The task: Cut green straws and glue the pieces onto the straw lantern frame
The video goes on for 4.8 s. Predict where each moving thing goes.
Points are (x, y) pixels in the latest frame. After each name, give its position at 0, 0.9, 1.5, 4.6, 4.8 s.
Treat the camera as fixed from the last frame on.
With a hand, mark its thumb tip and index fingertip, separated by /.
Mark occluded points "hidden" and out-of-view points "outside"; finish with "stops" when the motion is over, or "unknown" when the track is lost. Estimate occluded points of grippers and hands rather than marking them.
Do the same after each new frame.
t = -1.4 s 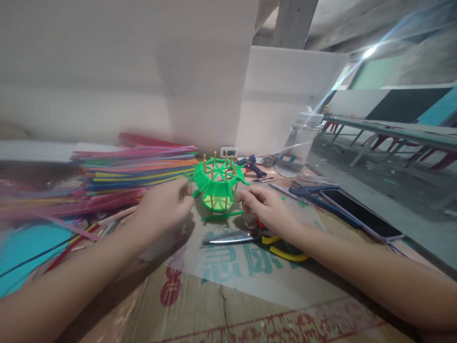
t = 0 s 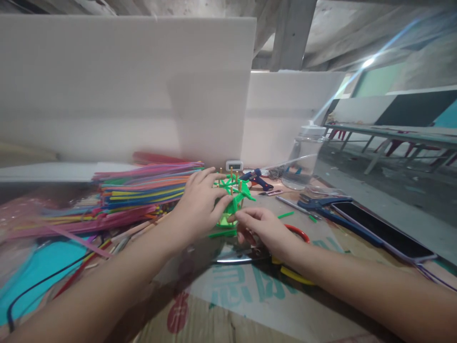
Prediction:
left hand: (230, 196)/(229, 200) (233, 197)/(230, 199) (233, 196)/(231, 200) (202, 223)/(207, 225) (205, 222)/(210, 225)

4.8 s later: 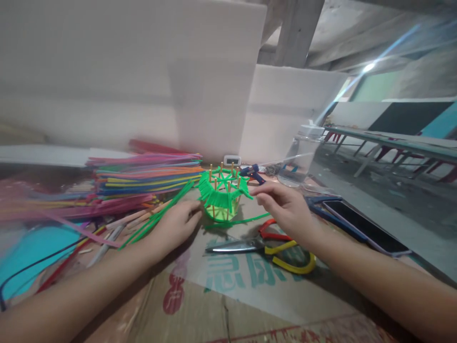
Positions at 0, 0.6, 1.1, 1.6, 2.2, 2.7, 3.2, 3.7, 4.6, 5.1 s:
left hand: (203, 212)/(207, 215) (203, 203)/(209, 197) (220, 205)/(227, 191) (223, 206)/(228, 194) (228, 211)/(230, 193) (228, 210)/(230, 194) (210, 196)/(212, 189) (213, 220)/(213, 222) (220, 219)/(217, 224) (219, 217)/(219, 219)
right hand: (254, 194)/(251, 198) (237, 210)/(235, 224) (227, 207)/(232, 223) (226, 208)/(233, 223) (232, 202)/(233, 216) (228, 203)/(231, 213) (232, 202)/(232, 216) (248, 211)/(248, 210) (246, 198)/(245, 202) (236, 217)/(243, 221)

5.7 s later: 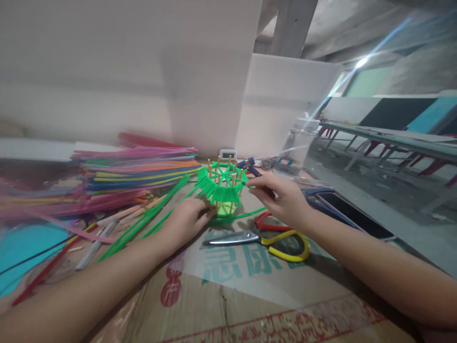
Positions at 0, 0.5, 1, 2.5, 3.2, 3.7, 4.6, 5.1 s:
left hand: (214, 210)/(208, 218) (215, 211)/(212, 216) (214, 210)/(209, 217) (208, 208)/(208, 212) (209, 209)/(209, 210) (207, 210)/(207, 213) (212, 204)/(211, 191) (228, 210)/(230, 185)
right hand: (252, 192)/(248, 191) (243, 185)/(236, 184) (258, 185)/(257, 190) (262, 189)/(249, 177) (266, 173)/(267, 182) (265, 174)/(273, 173) (249, 199)/(249, 195) (237, 194)/(232, 184)

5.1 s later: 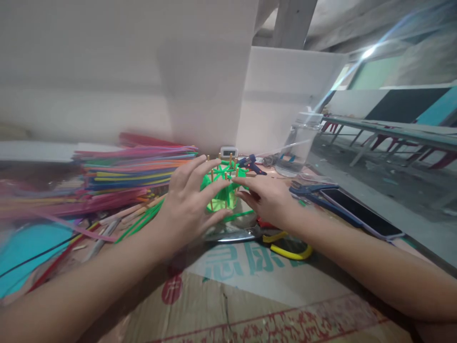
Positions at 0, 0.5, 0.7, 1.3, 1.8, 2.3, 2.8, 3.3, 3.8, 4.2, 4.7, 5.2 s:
left hand: (228, 208)/(229, 182) (222, 204)/(229, 182) (223, 204)/(230, 182) (200, 208)/(199, 211) (212, 208)/(209, 213) stops
right hand: (237, 192)/(232, 182) (235, 184)/(228, 184) (236, 184)/(229, 183) (235, 187)/(229, 185) (229, 188)/(228, 190) (227, 184)/(228, 189) (227, 186)/(230, 186) (233, 210)/(233, 204) (233, 210)/(230, 205) (235, 208)/(231, 205) (232, 203)/(231, 204) (230, 208)/(232, 206)

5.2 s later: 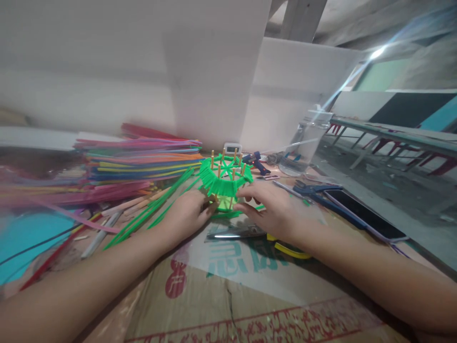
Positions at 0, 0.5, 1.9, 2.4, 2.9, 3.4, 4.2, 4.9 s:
left hand: (216, 205)/(213, 207) (216, 205)/(212, 208) (196, 202)/(191, 210) (224, 177)/(221, 178) (226, 181)/(221, 186) (227, 180)/(221, 185) (200, 195)/(207, 198) (214, 194)/(215, 199)
right hand: (237, 205)/(239, 203) (238, 201)/(237, 202) (254, 184)/(253, 192) (234, 195)/(235, 203) (236, 194)/(239, 207) (236, 194)/(238, 207) (244, 187)/(242, 186) (241, 192)/(241, 198)

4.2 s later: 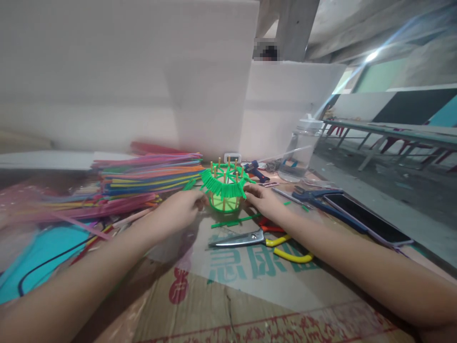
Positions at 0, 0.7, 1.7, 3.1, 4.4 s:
left hand: (201, 205)/(208, 207) (214, 203)/(215, 208) (213, 187)/(218, 184) (220, 188)/(218, 186) (208, 182)/(206, 184)
right hand: (243, 195)/(240, 194) (239, 200)/(240, 206) (237, 206)/(234, 211) (236, 206)/(234, 211) (280, 181)/(276, 182)

